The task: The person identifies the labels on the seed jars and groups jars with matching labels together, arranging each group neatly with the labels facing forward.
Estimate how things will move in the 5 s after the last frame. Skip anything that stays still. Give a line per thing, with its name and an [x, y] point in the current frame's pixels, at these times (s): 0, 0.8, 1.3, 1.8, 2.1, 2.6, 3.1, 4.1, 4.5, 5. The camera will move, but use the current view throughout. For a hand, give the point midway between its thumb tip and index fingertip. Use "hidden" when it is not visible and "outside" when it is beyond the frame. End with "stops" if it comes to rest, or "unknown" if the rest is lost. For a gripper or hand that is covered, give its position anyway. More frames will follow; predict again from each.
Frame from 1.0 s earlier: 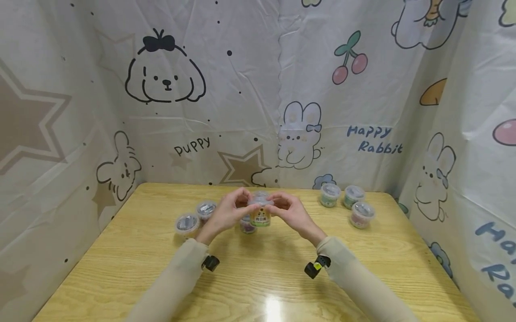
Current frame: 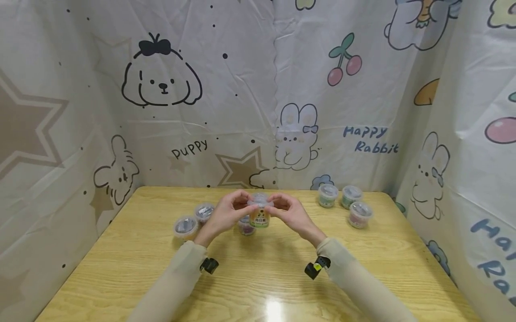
yellow-labeled seed jar: [260, 215] [263, 215] [270, 216] [287, 215] [304, 216] [325, 220] [345, 226] [365, 236] [370, 237] [370, 238]
right hand: [265, 204] [269, 207] [278, 212] [295, 214] [310, 215] [332, 220] [351, 225] [372, 238] [378, 239] [378, 240]

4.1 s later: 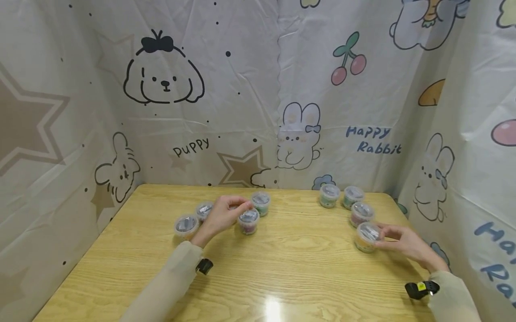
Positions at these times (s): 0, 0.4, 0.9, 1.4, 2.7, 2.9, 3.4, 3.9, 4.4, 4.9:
left hand: [251, 204] [251, 204] [250, 205] [250, 205] [232, 203] [234, 207] [239, 210] [241, 216] [246, 219] [248, 226]
right hand: [374, 239] [380, 240] [380, 241] [379, 239] [332, 209] [320, 210] [294, 220] [273, 219] [258, 218] [256, 222]

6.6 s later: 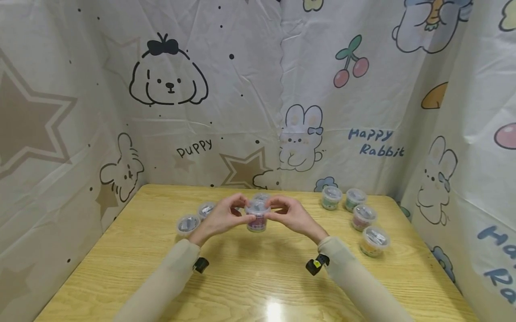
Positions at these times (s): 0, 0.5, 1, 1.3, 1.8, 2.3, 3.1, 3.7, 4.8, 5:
purple-labeled seed jar: [256, 217] [258, 216] [261, 215] [262, 215] [264, 217] [268, 216] [284, 215] [305, 212] [333, 216] [332, 216]
left hand: [253, 211] [256, 209] [258, 208] [260, 208] [262, 211] [264, 210] [262, 212] [259, 215] stops
right hand: [264, 209] [266, 209] [268, 208] [269, 209] [271, 213] [275, 213] [291, 215] [308, 212] [334, 219] [335, 218]

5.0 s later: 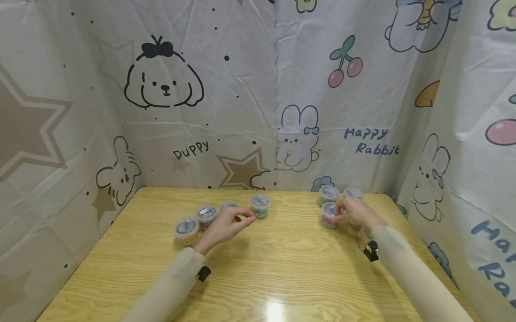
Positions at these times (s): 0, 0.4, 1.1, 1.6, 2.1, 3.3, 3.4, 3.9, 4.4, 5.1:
left hand: [255, 217] [254, 219] [253, 221] [252, 216] [250, 210] [254, 202] [254, 201] [256, 206] [257, 209] [259, 204]
right hand: [332, 217] [335, 216] [337, 217] [327, 204] [301, 206] [266, 203] [266, 203] [265, 205] [265, 209] [267, 205]

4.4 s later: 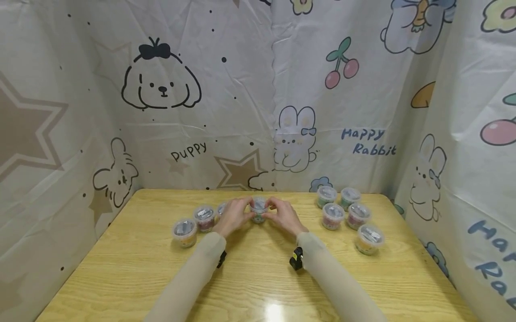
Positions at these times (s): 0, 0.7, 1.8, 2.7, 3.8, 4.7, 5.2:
left hand: [254, 210] [257, 205] [256, 198] [256, 197] [258, 197] [257, 199] [259, 202]
right hand: [263, 210] [265, 205] [266, 199] [266, 198] [268, 198] [266, 200] [267, 203]

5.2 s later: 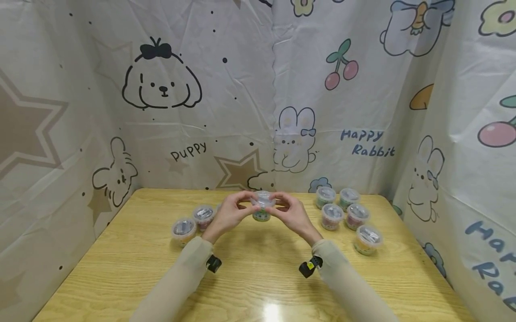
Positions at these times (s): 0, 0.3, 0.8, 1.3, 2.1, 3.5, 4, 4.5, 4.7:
green-labeled seed jar: [262, 207] [262, 207] [264, 208] [263, 208] [265, 209] [288, 202] [297, 202] [299, 199] [300, 198]
left hand: [259, 202] [259, 204] [260, 207] [260, 208] [260, 206] [254, 210] [271, 208] [277, 208] [276, 208]
right hand: [267, 203] [267, 205] [268, 208] [267, 210] [268, 210] [289, 202] [296, 202] [298, 200] [299, 198]

